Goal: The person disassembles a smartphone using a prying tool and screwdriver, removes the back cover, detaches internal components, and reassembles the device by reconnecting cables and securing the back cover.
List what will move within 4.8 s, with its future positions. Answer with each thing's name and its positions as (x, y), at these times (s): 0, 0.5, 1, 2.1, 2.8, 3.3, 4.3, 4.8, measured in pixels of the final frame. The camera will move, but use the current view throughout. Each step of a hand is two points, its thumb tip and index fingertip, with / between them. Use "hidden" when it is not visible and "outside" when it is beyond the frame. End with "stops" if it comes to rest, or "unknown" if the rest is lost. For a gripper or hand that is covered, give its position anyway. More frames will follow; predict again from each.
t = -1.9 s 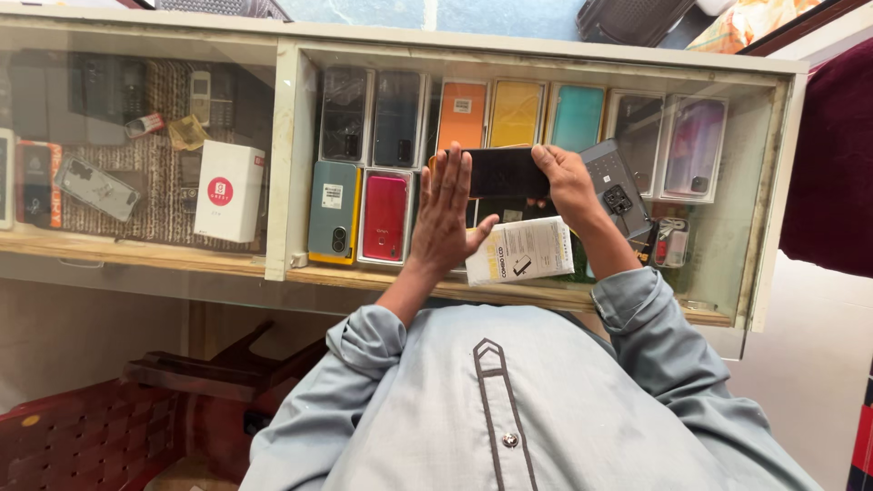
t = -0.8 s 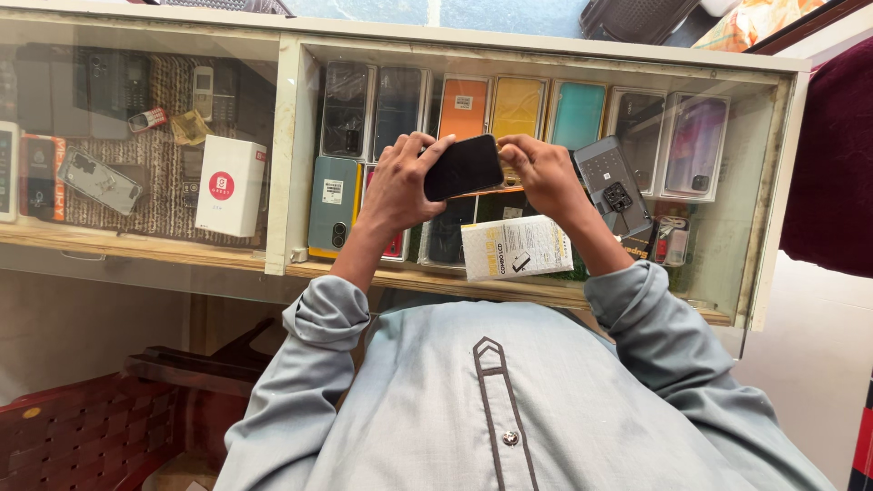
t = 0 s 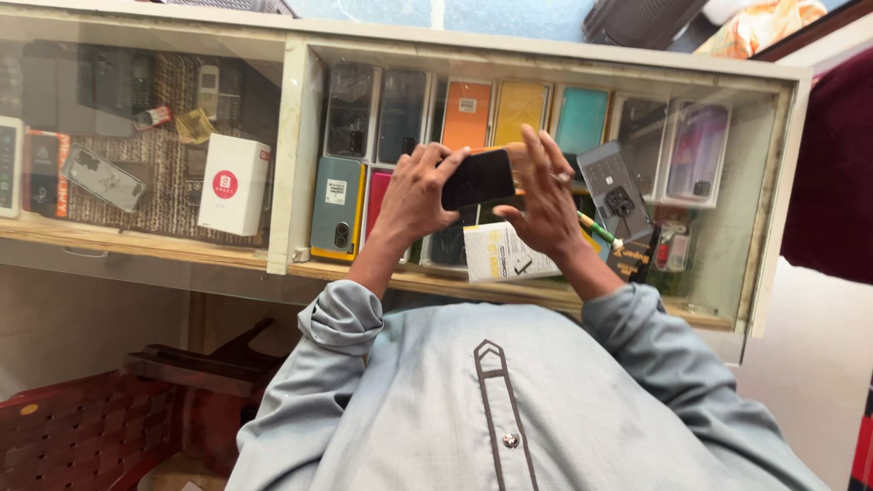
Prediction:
black smartphone with exposed back: (464, 180) (463, 182) (448, 166) (457, 189) (462, 190) (464, 194) (449, 195) (459, 199)
left hand: (456, 213)/(466, 149) (457, 214)/(461, 150) (453, 200)/(442, 138) (438, 177)/(473, 179) (460, 191)/(470, 176) (465, 195)/(469, 180) (432, 181)/(467, 186) (444, 187)/(476, 190)
right hand: (492, 212)/(505, 154) (497, 95)/(499, 86) (471, 86)/(479, 85) (487, 142)/(490, 140) (486, 145)/(491, 145) (491, 151)/(495, 154) (489, 167)/(498, 169) (485, 151)/(489, 148)

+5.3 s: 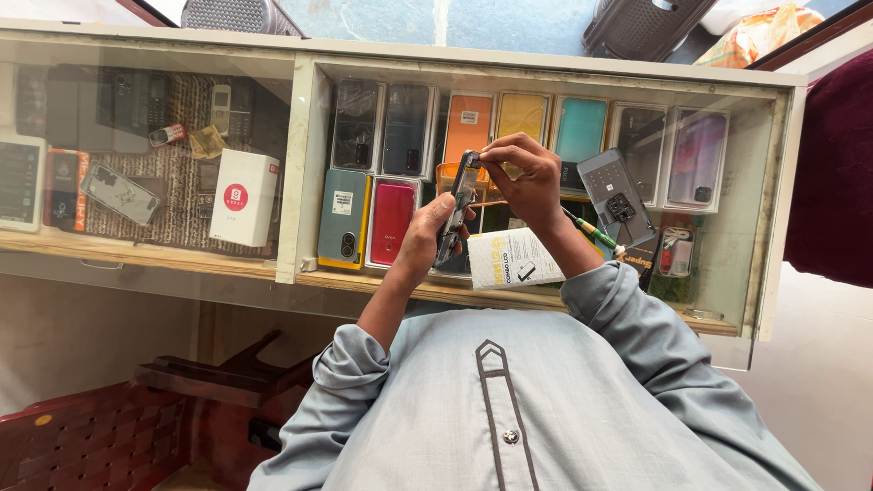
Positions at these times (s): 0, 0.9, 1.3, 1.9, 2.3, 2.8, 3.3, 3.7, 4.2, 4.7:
black smartphone with exposed back: (457, 207) (459, 206) (458, 209) (458, 208) (460, 208) (461, 207) (458, 208) (456, 211) (458, 208) (453, 188)
left hand: (447, 196)/(473, 198) (452, 197)/(473, 207) (450, 198)/(473, 204) (447, 194)/(474, 201) (449, 193)/(477, 199) (452, 195)/(476, 205) (452, 197)/(473, 204) (446, 195)/(473, 207) (447, 193)/(474, 206) (429, 172)/(472, 178)
right hand: (481, 162)/(482, 156) (484, 163)/(485, 158) (488, 166)/(489, 162) (488, 164)/(489, 162) (489, 165)/(488, 160) (490, 164)/(490, 161) (482, 168)/(482, 163) (488, 167)/(489, 166) (489, 166)/(491, 163) (496, 178)/(500, 182)

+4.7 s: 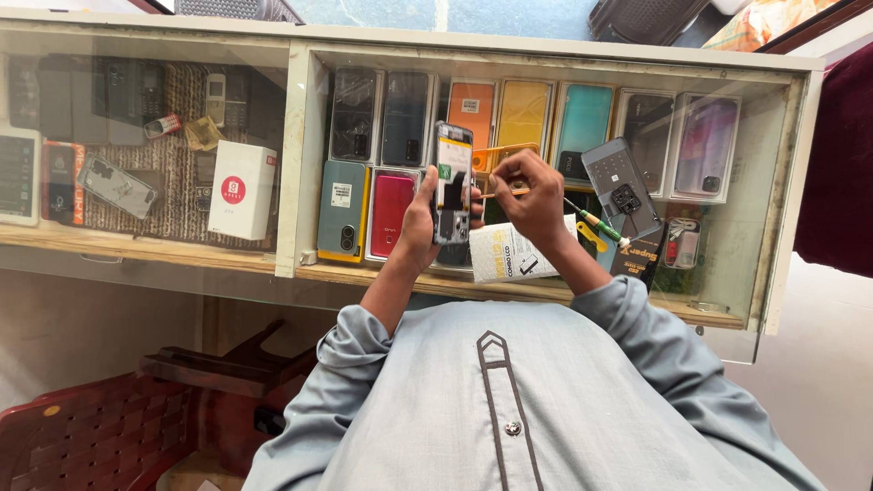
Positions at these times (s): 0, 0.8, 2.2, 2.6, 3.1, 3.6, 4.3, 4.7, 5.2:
black smartphone with exposed back: (452, 184) (451, 174) (459, 169) (458, 155) (438, 154) (437, 155) (443, 155) stops
thin wooden pick: (487, 196) hidden hidden (479, 222) (479, 213) hidden hidden hidden hidden
left hand: (426, 169)/(470, 173) (423, 162)/(468, 159) (438, 154)/(472, 161) (439, 143)/(473, 148) (415, 143)/(454, 139) (413, 143)/(450, 139) (421, 145)/(457, 142) stops
right hand: (495, 173)/(499, 178) (478, 221)/(484, 218) (475, 216)/(478, 210) (478, 203)/(483, 204) (485, 183)/(492, 183) (476, 196)/(482, 196) (463, 216)/(463, 208) stops

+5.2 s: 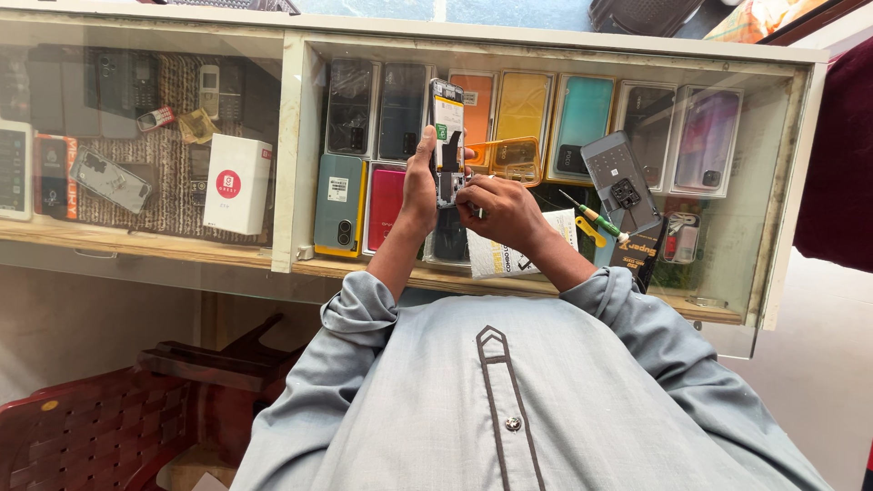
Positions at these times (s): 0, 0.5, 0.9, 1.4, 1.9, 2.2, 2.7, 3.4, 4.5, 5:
black smartphone with exposed back: (447, 142) (457, 147) (441, 141) (433, 141) (439, 140) (439, 139) (441, 137) (446, 136) (405, 136) (401, 159)
left hand: (426, 130)/(463, 133) (436, 131)/(471, 141) (418, 129)/(456, 130) (406, 129)/(449, 125) (413, 129)/(455, 123) (414, 129)/(454, 121) (418, 130)/(455, 122) (426, 129)/(458, 126) (385, 133)/(416, 118) (375, 158)/(410, 138)
right hand: (463, 207)/(461, 201) (463, 211)/(464, 207) (491, 177)/(495, 174) (490, 171)/(500, 170) (469, 198)/(474, 196) (467, 196)/(472, 194) (466, 196)/(472, 194) (465, 190)/(474, 195) (480, 163)/(493, 163) (468, 215)/(471, 211)

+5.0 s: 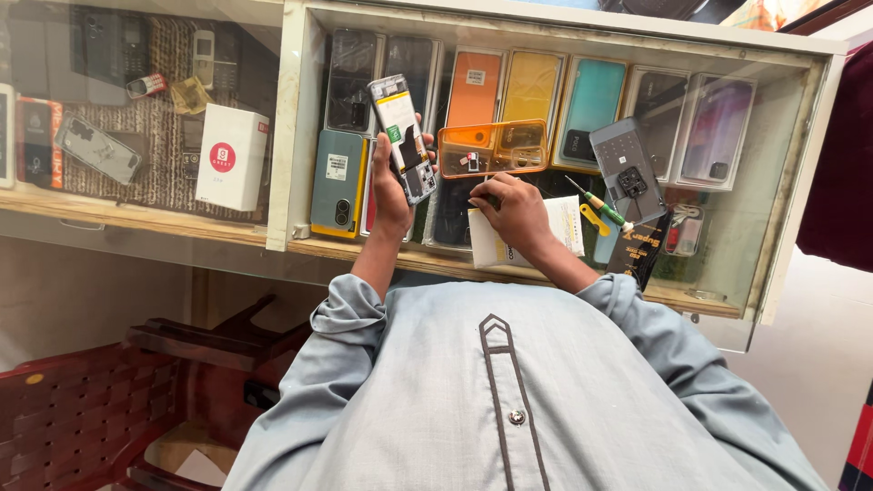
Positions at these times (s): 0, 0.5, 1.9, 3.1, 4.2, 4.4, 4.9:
black smartphone with exposed back: (404, 139) (389, 157) (392, 152) (420, 146) (431, 164) (443, 165) (458, 168)
left hand: (378, 138)/(414, 118) (359, 158)/(402, 134) (363, 152)/(405, 128) (385, 146)/(438, 122) (394, 160)/(452, 132) (406, 161)/(465, 137) (413, 159)/(484, 139)
right hand: (471, 201)/(475, 196) (461, 206)/(468, 203) (543, 209)/(542, 200) (503, 269)/(501, 231) (515, 262)/(511, 244) (532, 241)/(532, 227) (515, 245)/(514, 238)

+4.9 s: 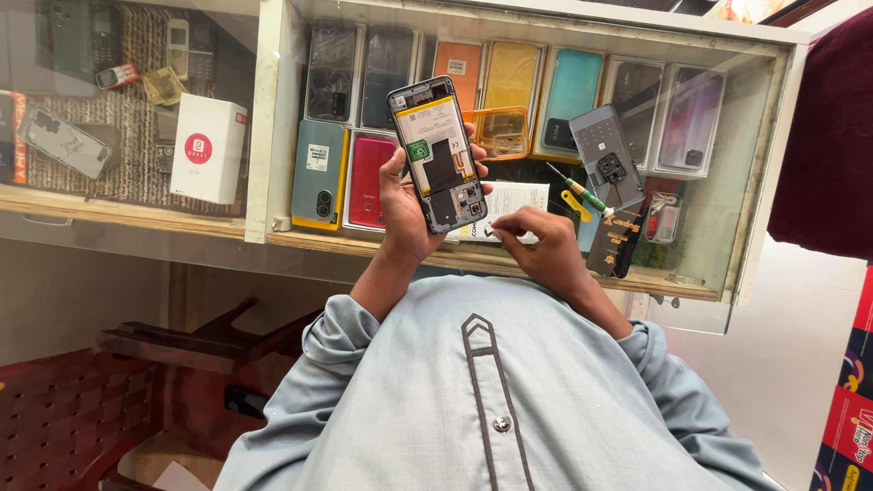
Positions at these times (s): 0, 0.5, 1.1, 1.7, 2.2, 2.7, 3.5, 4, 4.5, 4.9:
black smartphone with exposed back: (438, 154) (450, 158) (458, 158) (448, 164) (444, 167) (446, 170) (454, 173) stops
left hand: (393, 145)/(464, 125) (408, 145)/(476, 127) (402, 145)/(482, 124) (429, 141)/(443, 144) (453, 146)/(430, 148) (468, 148)/(431, 147) (483, 152)/(455, 149) (484, 152)/(454, 152) (481, 151)/(455, 154) (492, 157)/(461, 158)
right hand: (497, 233)/(496, 227) (518, 211)/(512, 208) (520, 201)/(521, 189) (493, 216)/(486, 207) (489, 215)/(484, 210) (486, 219)/(484, 218) (490, 222)/(492, 224) (489, 214)/(491, 215) (489, 219)/(483, 200) (490, 204)/(484, 192)

